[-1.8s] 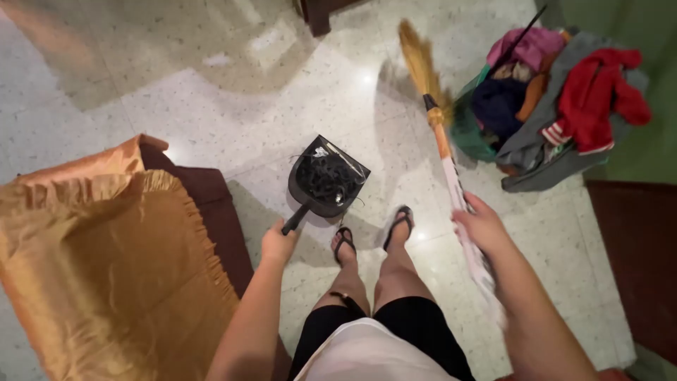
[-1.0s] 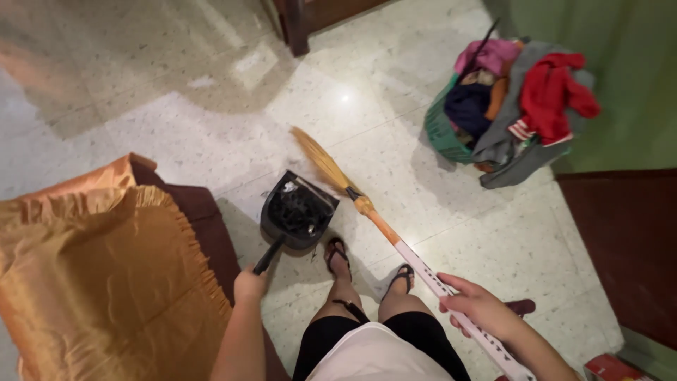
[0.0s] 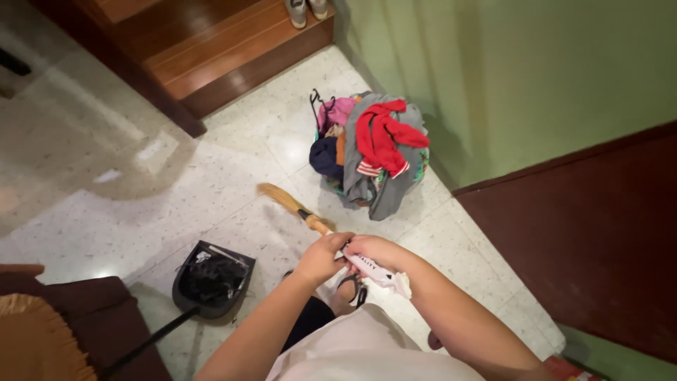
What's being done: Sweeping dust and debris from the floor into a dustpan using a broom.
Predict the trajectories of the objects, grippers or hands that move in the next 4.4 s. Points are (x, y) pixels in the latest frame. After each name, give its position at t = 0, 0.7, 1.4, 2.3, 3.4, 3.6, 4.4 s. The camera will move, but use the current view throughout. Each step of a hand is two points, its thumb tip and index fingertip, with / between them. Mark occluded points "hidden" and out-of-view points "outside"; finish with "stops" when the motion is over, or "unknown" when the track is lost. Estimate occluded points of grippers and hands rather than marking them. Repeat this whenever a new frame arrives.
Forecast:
straw broom with white-wrapped handle: (323, 229) (321, 187) (368, 161) (368, 152) (316, 187) (275, 209) (202, 254)
left hand: (348, 263)/(353, 236) (333, 208)/(333, 185) (382, 172)/(374, 159) (378, 158)/(367, 151) (315, 233)/(306, 219) (268, 264)/(258, 253) (157, 333)/(130, 337)
right hand: (348, 252)/(344, 255) (422, 175)/(408, 176) (502, 137)/(486, 142) (517, 121)/(501, 126) (344, 196)/(350, 206) (303, 217)/(310, 226) (246, 251)/(255, 260)

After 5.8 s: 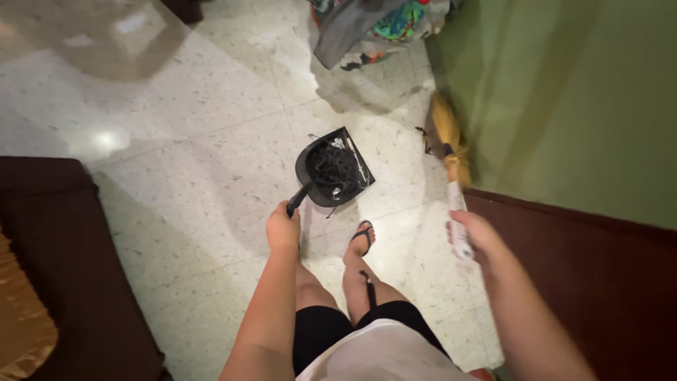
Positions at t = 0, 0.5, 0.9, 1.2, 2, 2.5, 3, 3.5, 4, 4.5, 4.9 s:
straw broom with white-wrapped handle: (453, 175) (434, 207) (464, 156) (397, 175) (424, 134) (335, 223) (443, 293) (363, 317) (387, 337) (307, 300) (286, 321)
black long-handled dustpan: (332, 170) (333, 172) (328, 171) (312, 183) (297, 198) (281, 229) (280, 237) (285, 256) (281, 258) (248, 280) (252, 281)
left hand: (296, 209)/(287, 201) (311, 210)/(299, 198) (306, 219)/(296, 210) (290, 231)/(278, 226) (263, 274)/(250, 272) (248, 307)/(234, 307) (237, 322)/(224, 317) (239, 334)/(227, 324) (230, 346)/(221, 337) (203, 375)/(191, 371) (208, 380)/(196, 379)
right hand: (453, 213)/(449, 221) (510, 281)/(497, 282) (485, 216)/(477, 211) (417, 219)/(414, 225) (433, 184)/(431, 182) (380, 264)/(383, 267) outside/(452, 364) (373, 371)/(371, 374) outside (331, 345)/(332, 347) outside/(355, 368)

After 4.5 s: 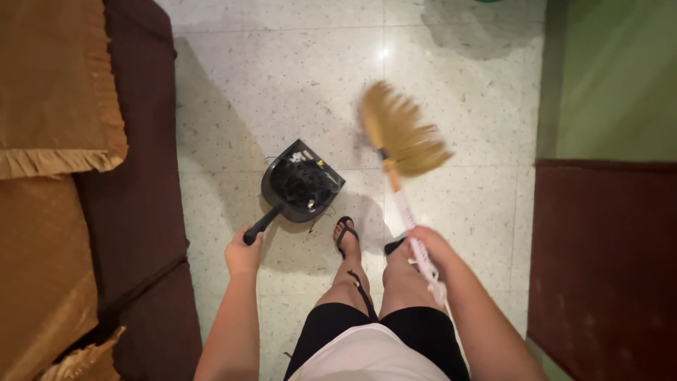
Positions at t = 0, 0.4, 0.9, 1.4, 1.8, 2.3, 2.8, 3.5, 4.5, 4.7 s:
straw broom with white-wrapped handle: (396, 182) (399, 167) (329, 104) (306, 201) (249, 135) (238, 202) (301, 190) (397, 143) (335, 282) (349, 264)
black long-handled dustpan: (300, 184) (297, 187) (272, 212) (256, 230) (243, 245) (236, 275) (233, 272) (228, 262) (216, 295) (213, 301)
left hand: (261, 233)/(248, 228) (265, 241)/(251, 238) (264, 285)/(254, 288) (250, 300)/(240, 303) (242, 323)/(234, 326) (246, 348)/(240, 355) (236, 339)/(230, 346) (218, 341)/(208, 345) (187, 366)/(177, 363) (184, 378)/(174, 375)
right hand: (411, 232)/(408, 238) (474, 235)/(466, 230) (364, 143)/(367, 143) (383, 232)/(386, 217) (309, 175)/(315, 175) (280, 227)/(287, 220) (397, 228)/(404, 210) (422, 168)/(425, 179) (372, 376)/(383, 356) (373, 325)/(376, 323)

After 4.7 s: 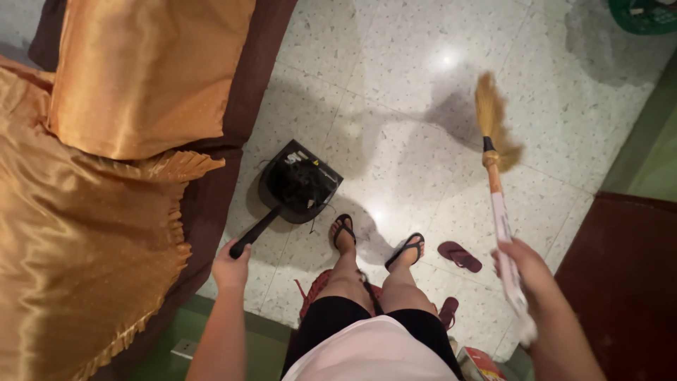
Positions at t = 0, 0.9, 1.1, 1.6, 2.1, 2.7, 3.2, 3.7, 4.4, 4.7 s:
straw broom with white-wrapped handle: (495, 182) (445, 201) (460, 166) (341, 206) (389, 232) (347, 198) (282, 273) (242, 303) (260, 287) (259, 307)
black long-handled dustpan: (299, 183) (290, 206) (285, 206) (263, 232) (262, 244) (249, 294) (237, 306) (228, 335) (236, 350) (240, 327)
left hand: (248, 245)/(235, 240) (238, 262)/(225, 258) (236, 271)/(223, 268) (232, 299)/(220, 299) (236, 306)/(225, 306) (232, 366)/(223, 368) (234, 376)/(227, 380) outside outside outside
right hand: (504, 244)/(497, 247) (498, 306)/(487, 286) (480, 241)/(482, 230) (368, 248)/(368, 252) (466, 317)/(462, 294) (373, 234)/(375, 239) (325, 308)/(332, 288) (317, 338)/(311, 302) (316, 318)/(315, 291) (342, 350)/(345, 308)

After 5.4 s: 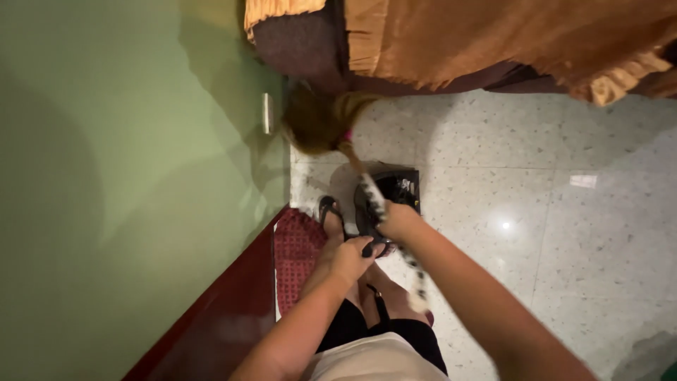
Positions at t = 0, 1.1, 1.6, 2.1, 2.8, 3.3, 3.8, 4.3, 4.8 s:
straw broom with white-wrapped handle: (359, 167) (455, 184) (512, 189) (546, 261) (509, 257) (509, 317) (472, 337) (471, 355) outside
black long-handled dustpan: (391, 199) (406, 205) (432, 216) (443, 204) (464, 171) (471, 181) (477, 208) (489, 245) (486, 319)
left hand: (376, 249)/(371, 236) (394, 255)/(391, 241) (399, 256)/(395, 242) (393, 225)/(385, 211) (411, 159)/(408, 143) (424, 157)/(423, 140) (440, 173)/(445, 158) (469, 204)/(474, 190) (475, 278)/(481, 267)
right hand: (378, 227)/(385, 209) (474, 241)/(484, 221) (528, 276)/(532, 252) (535, 332)/(539, 317) (475, 290)/(466, 290) outside (435, 346)/(427, 338) outside outside

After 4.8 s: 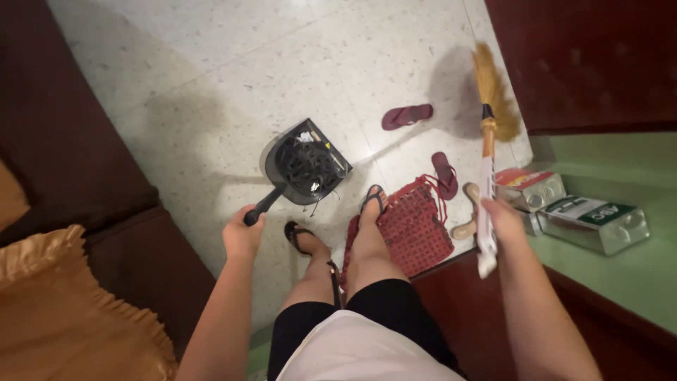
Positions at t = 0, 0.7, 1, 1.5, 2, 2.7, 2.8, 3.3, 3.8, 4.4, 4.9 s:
straw broom with white-wrapped handle: (489, 146) (517, 146) (540, 114) (452, 89) (539, 156) (524, 157) (536, 166) (492, 136) (511, 100) (489, 115) (488, 129)
black long-handled dustpan: (306, 163) (361, 134) (361, 128) (358, 118) (370, 117) (392, 106) (388, 104) (378, 83) (366, 61) (333, 48) (350, 67)
left hand: (263, 216)/(254, 209) (311, 181)/(299, 175) (308, 176)/(293, 170) (310, 167)/(294, 165) (308, 163)/(293, 159) (312, 139)/(301, 134) (305, 136)/(293, 132) (291, 91)/(279, 87) (268, 47)/(257, 43) (235, 35)/(224, 33) (268, 50)/(256, 47)
right hand: (485, 201)/(480, 202) (584, 237)/(561, 225) (544, 169)/(537, 172) (475, 148)/(467, 145) (503, 202)/(503, 201) (497, 233)/(502, 219) (499, 230)/(505, 219) (476, 182)/(470, 179) (472, 171)/(479, 159) (451, 177)/(454, 169) (462, 161)/(457, 164)

